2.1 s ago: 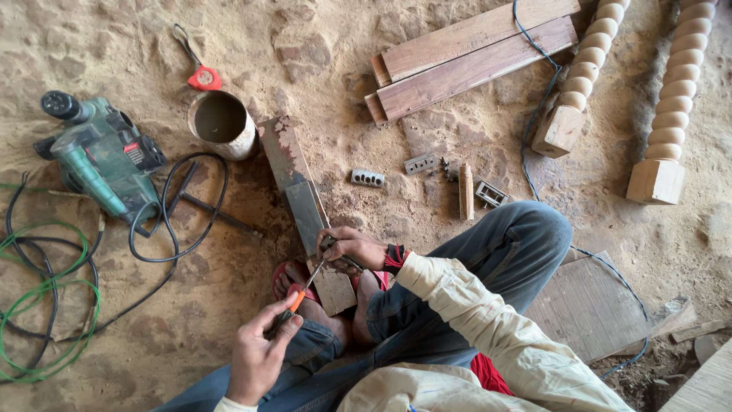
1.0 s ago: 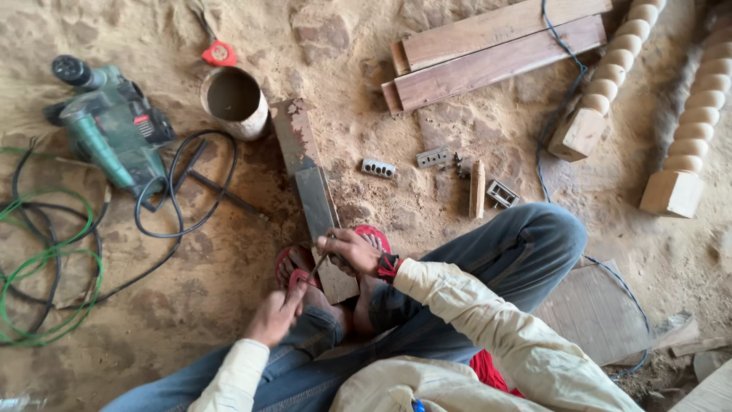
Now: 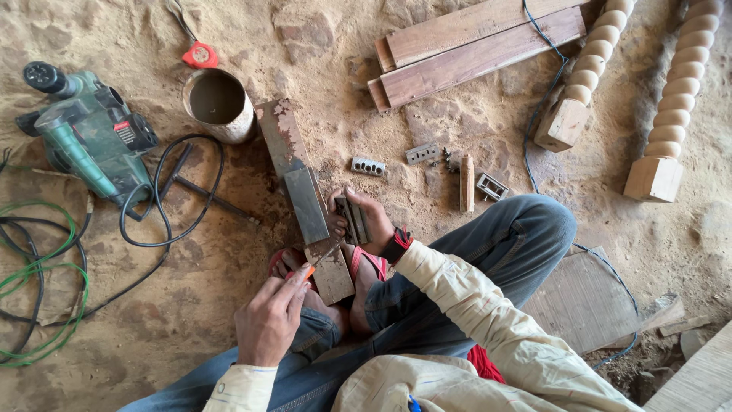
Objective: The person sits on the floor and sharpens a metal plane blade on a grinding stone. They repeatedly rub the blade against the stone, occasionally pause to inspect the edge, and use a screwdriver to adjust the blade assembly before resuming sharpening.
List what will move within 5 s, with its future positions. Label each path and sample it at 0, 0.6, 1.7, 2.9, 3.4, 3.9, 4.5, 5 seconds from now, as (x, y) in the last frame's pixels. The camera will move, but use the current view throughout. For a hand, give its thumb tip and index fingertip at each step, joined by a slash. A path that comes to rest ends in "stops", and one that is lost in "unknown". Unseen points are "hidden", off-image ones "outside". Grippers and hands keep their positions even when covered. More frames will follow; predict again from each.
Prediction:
orange and black screwdriver: (308, 274) (309, 281) (306, 275) (290, 259) (294, 271) (296, 267) (307, 270) (306, 265)
left hand: (306, 288)/(305, 267) (311, 288)/(294, 282) (306, 283)/(301, 277) (287, 275)/(284, 254) (284, 275)/(303, 279) (287, 273)/(300, 273) (311, 281)/(305, 264) (300, 282)/(300, 260)
right hand: (351, 194)/(335, 211) (328, 215)/(326, 225) (345, 205)/(331, 211) (334, 208)/(323, 217) (330, 213)/(321, 224) (332, 213)/(323, 224) (355, 189)/(336, 201) (351, 192)/(335, 203)

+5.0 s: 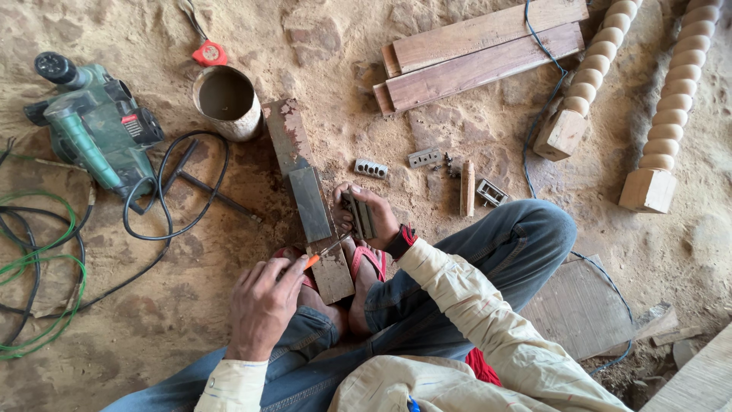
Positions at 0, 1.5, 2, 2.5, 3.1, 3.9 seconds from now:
orange and black screwdriver: (310, 263) (302, 245) (293, 243) stops
metal plane blade in holder: (359, 216) (333, 220) (318, 222) (317, 228) stops
left hand: (303, 279)/(305, 258) (326, 249)/(324, 243) (317, 249)/(311, 238) (311, 247)/(313, 239) (304, 242)/(312, 234) (303, 243)/(312, 235)
right hand: (358, 191)/(341, 202) (327, 229)/(322, 183) (327, 256)/(313, 187) (329, 265)/(310, 196) stops

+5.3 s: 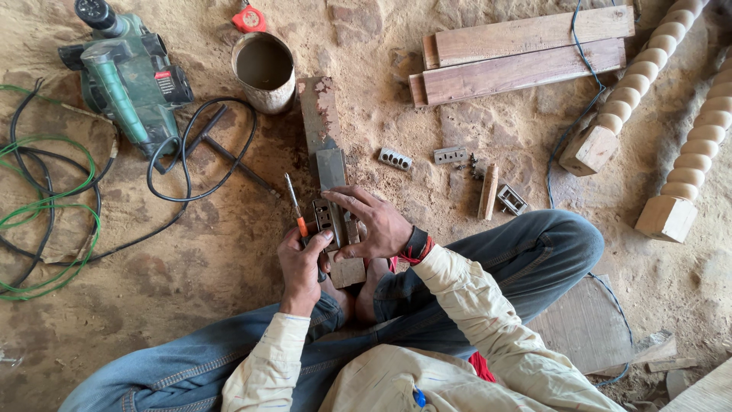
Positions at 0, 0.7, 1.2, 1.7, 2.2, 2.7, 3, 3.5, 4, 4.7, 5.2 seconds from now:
orange and black screwdriver: (303, 228) (313, 230) (316, 227) (315, 223) (326, 226) (320, 233) (319, 228) (324, 231) (324, 233) (322, 226) (327, 226)
metal plane blade in holder: (335, 224) (340, 225) (343, 222) (359, 193) (362, 189) (364, 186) (361, 185) (361, 183) (359, 185) (376, 172) (375, 172)
left hand: (326, 232)/(323, 226) (336, 237)/(337, 226) (339, 235)/(339, 221) (314, 246)/(306, 218) (326, 240)/(319, 220) (306, 238)/(321, 235) (320, 242)/(306, 227) (323, 241)/(316, 224) (328, 245)/(322, 221) (324, 238)/(321, 221) (329, 238)/(326, 221)
right hand: (340, 263)/(328, 191) (340, 227)/(334, 219) (341, 225)/(334, 215) (352, 196)/(359, 195) (355, 191)/(360, 190) (356, 194)/(359, 173) (356, 195)/(361, 173) (356, 193)/(360, 170) (357, 195)/(360, 172) (383, 173)/(375, 158) (381, 173)/(371, 156)

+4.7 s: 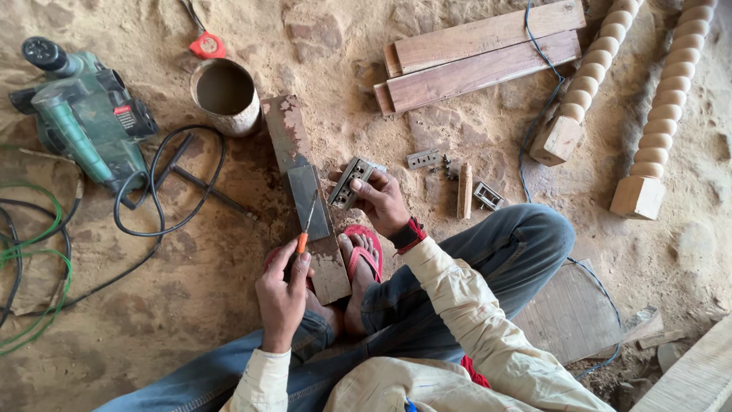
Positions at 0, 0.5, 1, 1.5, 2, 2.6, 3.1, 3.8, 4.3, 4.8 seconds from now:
orange and black screwdriver: (302, 243) (307, 242) (316, 246) (318, 246) (320, 249) (313, 244) (310, 243) (315, 253) (310, 257) (297, 264)
metal plane blade in holder: (350, 183) (349, 184) (352, 178) (352, 178) (352, 178) (346, 184) (343, 187) (340, 191) (337, 200) (349, 188)
left hand: (305, 255)/(301, 238) (310, 255)/(305, 238) (317, 261)/(309, 242) (320, 260)/(313, 242) (308, 256)/(322, 243) (314, 263)/(305, 246) (310, 262)/(303, 243) (308, 263)/(325, 255) (314, 265)/(308, 264) (303, 269)/(306, 268)
right hand: (357, 183)/(347, 170) (354, 183)/(344, 168) (352, 182)/(349, 163) (353, 184)/(349, 164) (350, 188)/(349, 164) (340, 197)/(342, 172) (335, 197)/(343, 172) (330, 207)/(333, 181) (327, 211)/(326, 187) (337, 188)/(345, 176)

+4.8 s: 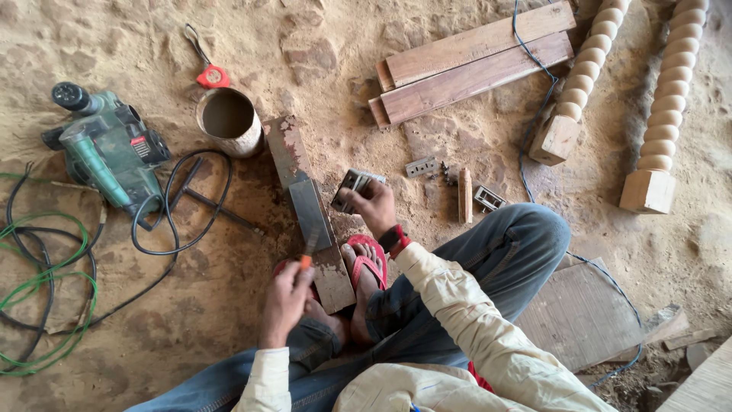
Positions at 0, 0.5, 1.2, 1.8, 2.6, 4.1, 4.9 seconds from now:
orange and black screwdriver: (304, 263) (265, 269) stops
metal plane blade in holder: (353, 191) (342, 208) (320, 221) (322, 213) (333, 229) (337, 232) (325, 180)
left hand: (311, 268)/(314, 268) (329, 247)/(319, 217) (299, 224)/(283, 216) (314, 223)/(311, 208) (321, 235)/(322, 218) (316, 239)/(331, 214) (315, 195)/(315, 180)
right hand: (342, 191)/(350, 181) (344, 196)/(344, 191) (334, 226)/(327, 214) (336, 219)/(327, 201) (345, 227)/(332, 213) (350, 223)/(338, 215) (341, 187)/(332, 175)

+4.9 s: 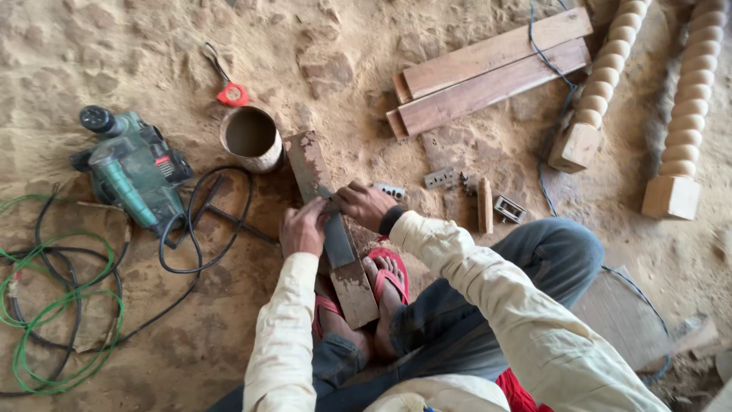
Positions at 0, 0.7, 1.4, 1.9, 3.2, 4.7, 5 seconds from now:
metal plane blade in holder: (331, 204) (341, 259) (316, 215) (319, 218) (332, 262) (326, 264) (313, 249)
left hand: (322, 219)/(321, 205) (329, 277)/(332, 251) (307, 232)/(304, 216) (306, 236)/(307, 219) (319, 270)/(320, 249) (324, 244)/(320, 235) (314, 242)/(311, 233)
right hand: (347, 209)/(337, 198) (351, 260)/(341, 252) (332, 223)/(320, 210) (331, 224)/(321, 212) (333, 273)/(328, 258) (334, 277)/(331, 259) (324, 247)/(317, 241)

